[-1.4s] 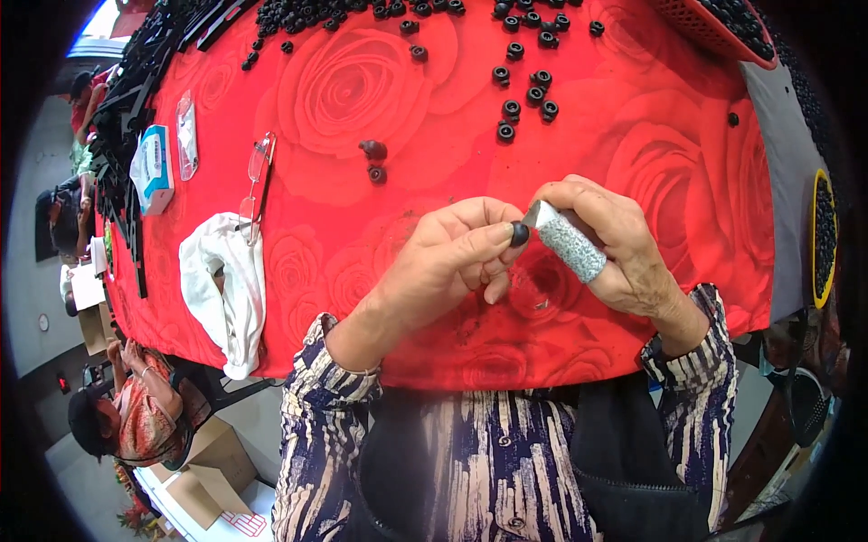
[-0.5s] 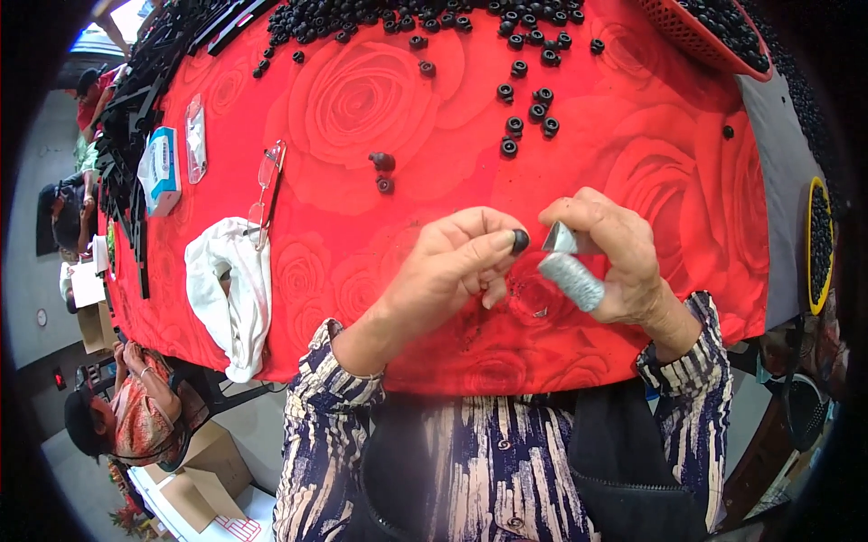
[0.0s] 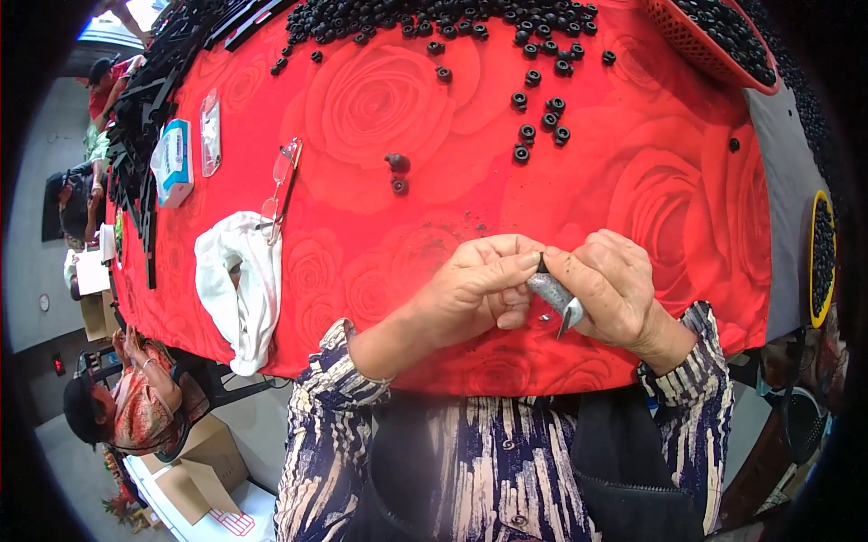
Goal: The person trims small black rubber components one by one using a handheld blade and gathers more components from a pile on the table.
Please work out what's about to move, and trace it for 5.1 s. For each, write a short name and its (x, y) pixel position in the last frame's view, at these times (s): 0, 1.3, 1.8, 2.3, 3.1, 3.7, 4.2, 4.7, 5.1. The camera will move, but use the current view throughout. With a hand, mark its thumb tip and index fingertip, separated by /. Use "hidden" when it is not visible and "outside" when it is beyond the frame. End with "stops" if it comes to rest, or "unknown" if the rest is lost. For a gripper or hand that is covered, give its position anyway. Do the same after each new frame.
small trimming blade with wrapped handle: (570, 316) (558, 246) (559, 236) (574, 217) (599, 190) (565, 200) (563, 236) (563, 162) (543, 176)
small black rubber component: (540, 264) hidden (319, 170) stops
small black rubber component: (526, 134) (526, 134) (517, 149) (508, 163) (500, 165) (516, 182) (513, 192) (504, 181) (515, 188)
left hand: (524, 251)/(552, 259) (404, 164)/(386, 146) (530, 148)/(522, 121) (506, 170)/(506, 143) (490, 164)/(505, 145) (505, 175)/(523, 168) (503, 185)/(524, 183) (490, 179)/(514, 169) (499, 188)/(522, 180)
right hand: (563, 288)/(553, 252) (540, 236)/(556, 229) (542, 233)/(556, 221) (554, 212)/(561, 202) (557, 192)/(564, 168) (527, 198)/(527, 165) (529, 210)/(522, 176) (548, 179)/(543, 159) (549, 194)/(539, 167)

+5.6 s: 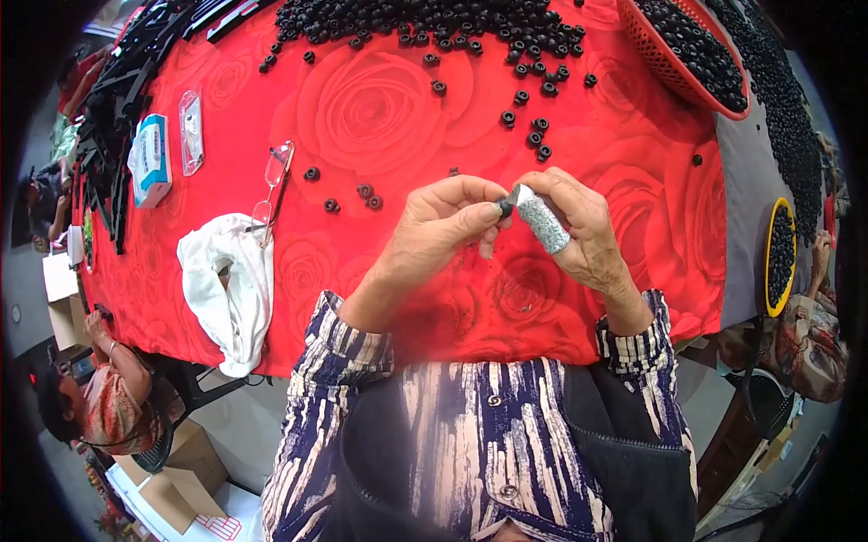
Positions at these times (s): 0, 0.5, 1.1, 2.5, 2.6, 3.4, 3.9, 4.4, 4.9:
small trimming blade with wrapped handle: (519, 195) (520, 200) (504, 220) (545, 251) (544, 251) (546, 198) (525, 200) (521, 205) (543, 217)
small black rubber component: (505, 209) (508, 209) (489, 187) (513, 214) (513, 214) (507, 204) stops
left hand: (487, 206)/(505, 198) (492, 210)/(506, 202) (470, 190)/(489, 192) (503, 222)/(518, 220) (502, 221)/(518, 220) (499, 211)/(511, 205) (498, 213)/(510, 203) (493, 214)/(508, 207) (490, 205)/(507, 202)
right hand: (527, 211)/(523, 186) (528, 220)/(523, 189) (520, 230)/(514, 205) (519, 248)/(526, 208) (519, 248)/(526, 209) (532, 225)/(534, 184) (530, 225)/(526, 188) (532, 224)/(524, 192) (526, 236)/(527, 194)

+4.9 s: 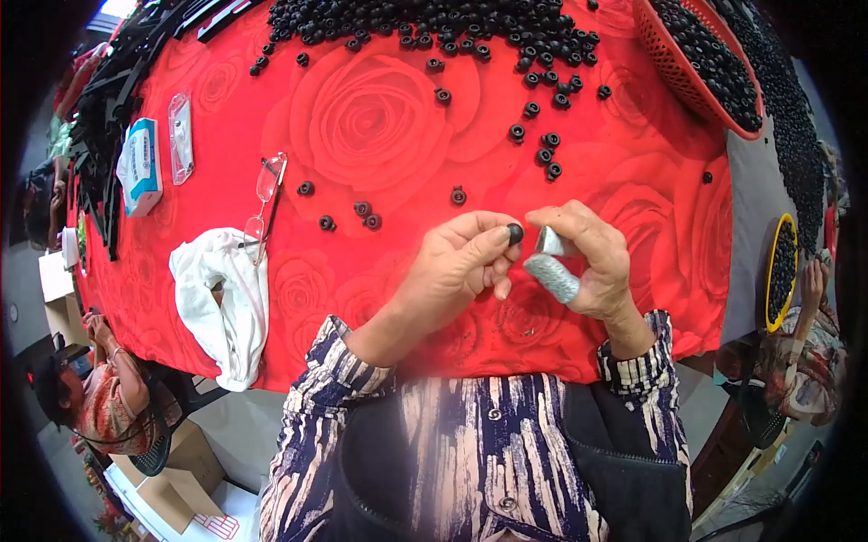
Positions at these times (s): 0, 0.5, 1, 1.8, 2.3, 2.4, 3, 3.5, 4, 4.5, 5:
small trimming blade with wrapped handle: (548, 241) (542, 270) (543, 234) (558, 228) (548, 242) (551, 239) (548, 246) (547, 269) (546, 270) (556, 280) (562, 169)
small black rubber component: (514, 233) (518, 254) (472, 224) (404, 183) stops
small black rubber component: (458, 196) (458, 196) (458, 196) (506, 219) (511, 237) (512, 230) (511, 242) (515, 246) (515, 244) (516, 241) (446, 177)
small black rubber component: (553, 171) (553, 171) (553, 171) (553, 171) (553, 171) (553, 171) (553, 171) (553, 171) (553, 171) (553, 171) (544, 196)
left hand: (492, 227)/(510, 223) (503, 234)/(519, 237) (411, 188)/(403, 175) (487, 221)/(498, 213) (492, 232)/(510, 228) (492, 230)/(509, 223) (498, 243)/(510, 230) (497, 246)/(511, 234) (501, 248)/(511, 236) (502, 246)/(514, 235) (444, 187)/(441, 175)
right hand: (529, 260)/(533, 217) (524, 261)/(524, 231) (531, 232)/(535, 214) (530, 232)/(535, 208) (522, 251)/(526, 226) (521, 249)/(527, 223) (522, 256)/(522, 225) (525, 261)/(525, 236) (525, 268)/(522, 233) (522, 263)/(529, 237) (552, 175)/(559, 147)

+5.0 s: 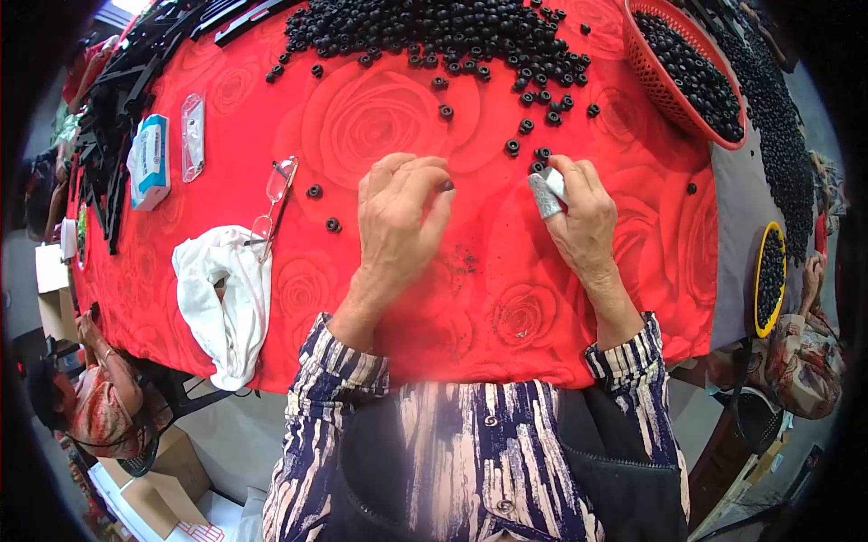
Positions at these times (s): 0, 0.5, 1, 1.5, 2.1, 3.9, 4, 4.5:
small trimming blade with wrapped handle: (553, 182) (547, 233) (543, 269) (538, 273) (541, 298) (522, 245) (522, 245) (490, 281)
small black rubber component: (446, 186) (427, 202) (407, 219) stops
small black rubber component: (536, 205) (526, 229) (516, 262) (513, 265) (513, 263) (512, 256) (512, 257) (490, 225)
left hand: (443, 196)/(442, 184) (437, 206)/(432, 190) (498, 247)/(515, 263) (498, 254)/(517, 254) (498, 257)/(519, 252) (495, 250)/(513, 249) (495, 250)/(512, 249) (475, 229)/(493, 225)
right hand: (544, 188)/(551, 161) (518, 239)/(526, 214) (509, 277)/(515, 247) (508, 281)/(512, 248) (512, 281)/(515, 250) (530, 263)/(526, 230) (531, 264)/(527, 230) (510, 280)/(511, 248)

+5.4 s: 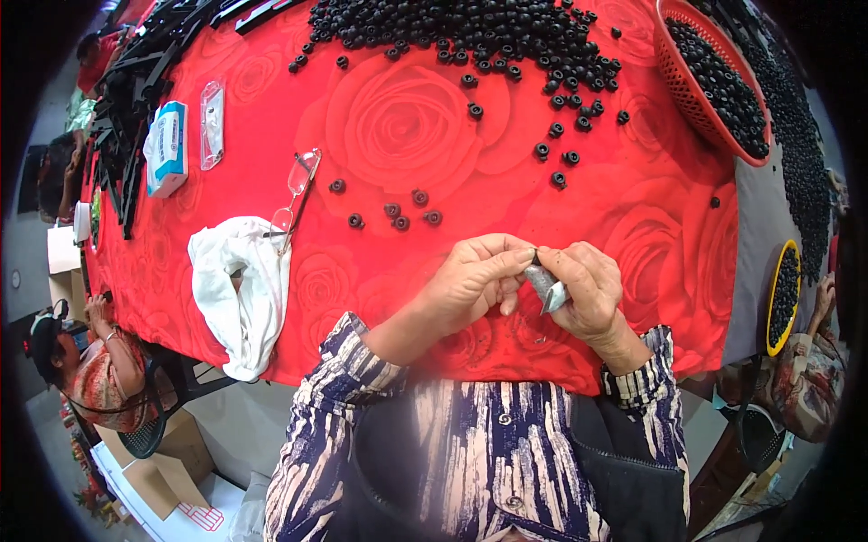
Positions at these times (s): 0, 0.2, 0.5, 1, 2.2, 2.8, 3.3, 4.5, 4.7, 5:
small trimming blade with wrapped handle: (553, 297) (556, 293) (563, 244) (544, 242) (551, 242) (542, 245) (545, 249) (553, 286) (550, 273) (557, 271)
left hand: (522, 250)/(535, 254) (520, 248)/(533, 252) (515, 247)/(532, 250) (516, 244)/(531, 249) (506, 239)/(522, 240) (516, 245)/(530, 251) (512, 240)/(526, 247) (519, 234)/(529, 243) (519, 230)/(534, 235) (522, 234)/(534, 238)
right hand: (537, 276)/(544, 249) (536, 274)/(545, 249) (548, 264)/(552, 232) (547, 261)/(545, 229) (550, 260)/(549, 233) (542, 266)/(544, 235) (538, 270)/(542, 237) (543, 262)/(543, 239) (541, 257)/(542, 230) (541, 253)/(543, 235)

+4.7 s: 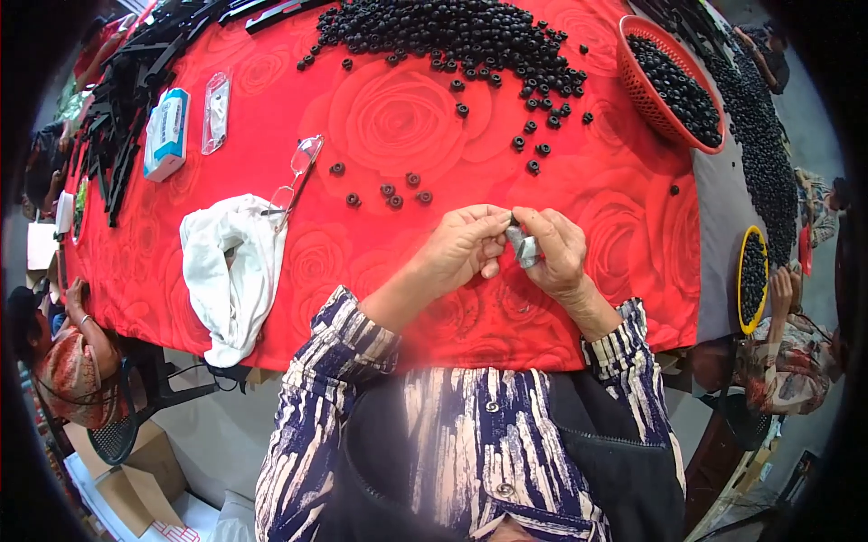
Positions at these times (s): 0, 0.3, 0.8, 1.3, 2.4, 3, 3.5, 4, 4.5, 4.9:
small trimming blade with wrapped handle: (529, 251) (535, 249) (530, 170) (535, 188) (527, 225) (543, 247) (538, 262) (521, 216) stops
small black rubber component: (513, 218) (515, 223) (453, 196) (393, 175) stops
small black rubber component: (533, 167) (533, 167) (533, 167) (533, 167) (505, 218) (511, 226) stops
left hand: (499, 212)/(512, 218) (502, 215)/(513, 220) (412, 170)/(401, 166) (460, 190)/(458, 172) (490, 211)/(500, 196) (493, 218)/(510, 220) (497, 218)/(511, 217) (499, 227)/(508, 219) stops
right hand: (519, 239)/(520, 210) (519, 236)/(521, 215) (522, 171)/(536, 160) (527, 194)/(524, 172) (503, 232)/(505, 204) (507, 240)/(511, 211) (513, 242)/(519, 214) (526, 234)/(523, 202) stops

